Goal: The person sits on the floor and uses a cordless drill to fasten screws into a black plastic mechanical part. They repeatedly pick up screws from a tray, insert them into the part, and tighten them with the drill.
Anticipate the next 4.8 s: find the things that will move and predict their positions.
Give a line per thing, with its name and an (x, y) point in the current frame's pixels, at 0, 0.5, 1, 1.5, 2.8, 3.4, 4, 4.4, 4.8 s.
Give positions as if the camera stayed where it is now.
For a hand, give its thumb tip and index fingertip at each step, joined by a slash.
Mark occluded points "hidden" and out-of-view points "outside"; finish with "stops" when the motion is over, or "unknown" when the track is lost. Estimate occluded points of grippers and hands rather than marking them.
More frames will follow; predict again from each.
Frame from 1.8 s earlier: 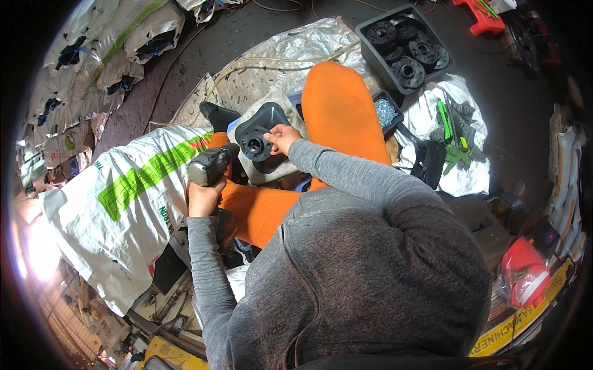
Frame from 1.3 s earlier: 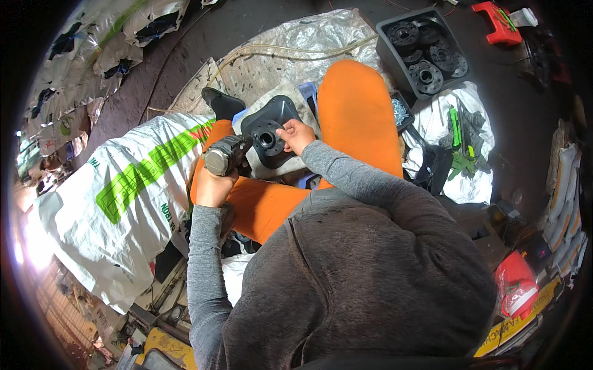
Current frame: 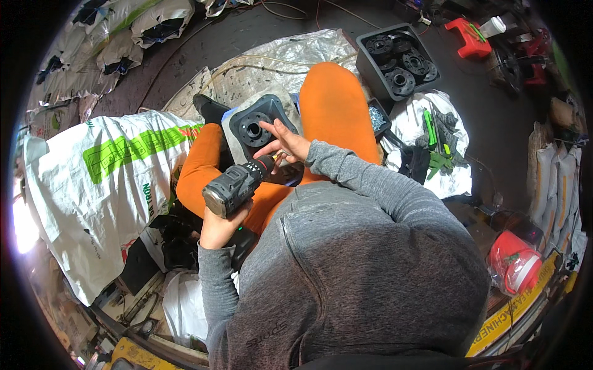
cordless drill: (235, 187) (229, 192) (228, 193) (233, 194) (217, 182) (216, 159) (229, 130) (226, 138) (224, 130)
left hand: (250, 207)/(244, 192) (244, 212)/(239, 197) (243, 212)/(238, 199) (246, 210)/(238, 188) (231, 198)/(223, 186) (227, 176)/(221, 161) (227, 148)/(227, 131) (223, 156)/(229, 139) (226, 155)/(226, 140)
right hand: (277, 119)/(263, 125) (275, 127)/(259, 144) (277, 133)/(269, 149) (272, 148)/(270, 154) (273, 125)/(275, 123) (268, 121)/(271, 123) (264, 124)/(268, 127) (262, 126)/(265, 129) (258, 124)/(262, 125)

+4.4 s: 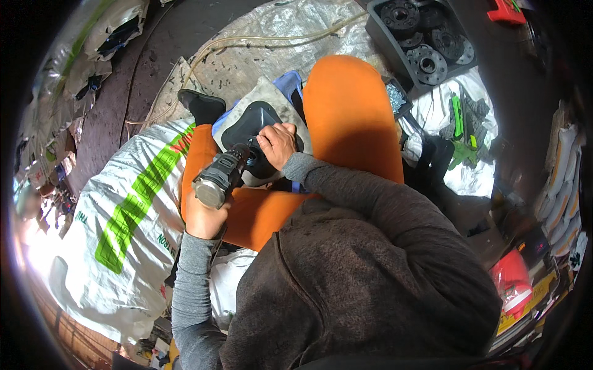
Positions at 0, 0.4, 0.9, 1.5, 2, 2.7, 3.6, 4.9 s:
cordless drill: (221, 178) (216, 172) hidden hidden (249, 239) (240, 247) (234, 244) (224, 211)
small silver screws: hidden hidden hidden hidden (390, 87) (265, 174) (276, 165) hidden
right hand: (259, 138)/(263, 138) (254, 134)/(259, 132) (390, 96)/(390, 91) (376, 89)/(380, 85) (396, 84)/(390, 83) (268, 163)/(261, 168) (276, 158)/(274, 157) (269, 149)/(270, 140)

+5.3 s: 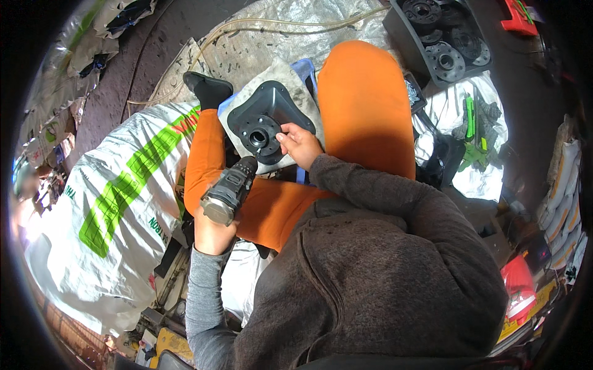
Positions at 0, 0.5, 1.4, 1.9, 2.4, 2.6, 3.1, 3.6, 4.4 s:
cordless drill: (229, 191) (227, 183) (267, 210) (283, 210) (264, 208) (243, 195) (237, 181) (239, 187) (300, 202)
left hand: (236, 215)/(231, 191) (235, 206)/(234, 184) (282, 242)/(264, 223) (289, 241)/(267, 217) (273, 236)/(255, 211) (256, 225)/(244, 200) (247, 207)/(246, 184) (247, 204)/(251, 176) (290, 243)/(269, 215)
right hand: (277, 137)/(277, 132) (277, 136)/(279, 132) (293, 139)/(288, 135) (289, 135)/(286, 131) (286, 137)/(284, 134) (282, 138)/(287, 130) (269, 147)/(278, 142) (269, 153)/(276, 146) (286, 128)/(284, 117)

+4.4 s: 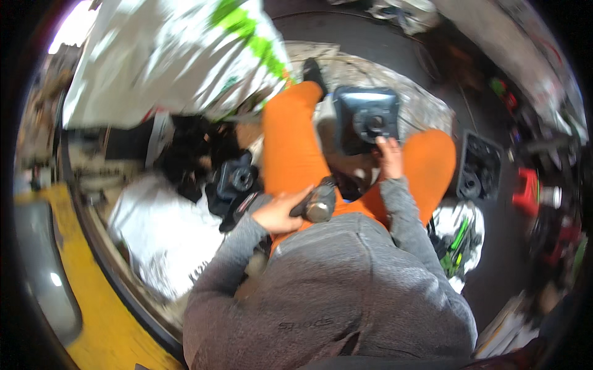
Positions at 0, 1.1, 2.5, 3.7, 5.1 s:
cordless drill: (313, 203) (300, 197) stops
black square plastic base: hidden hidden (341, 132) (362, 139) (357, 132)
round black flange: hidden hidden hidden (366, 133) (350, 128)
left hand: (303, 215)/(309, 178) (99, 42)/(93, 33) (332, 89)/(332, 93) (348, 110)/(342, 102) (280, 143)/(279, 139)
right hand: (377, 138)/(375, 134) (415, 129)/(414, 125) (471, 151)/(471, 149) (379, 128)/(381, 129) (410, 198)/(420, 187)

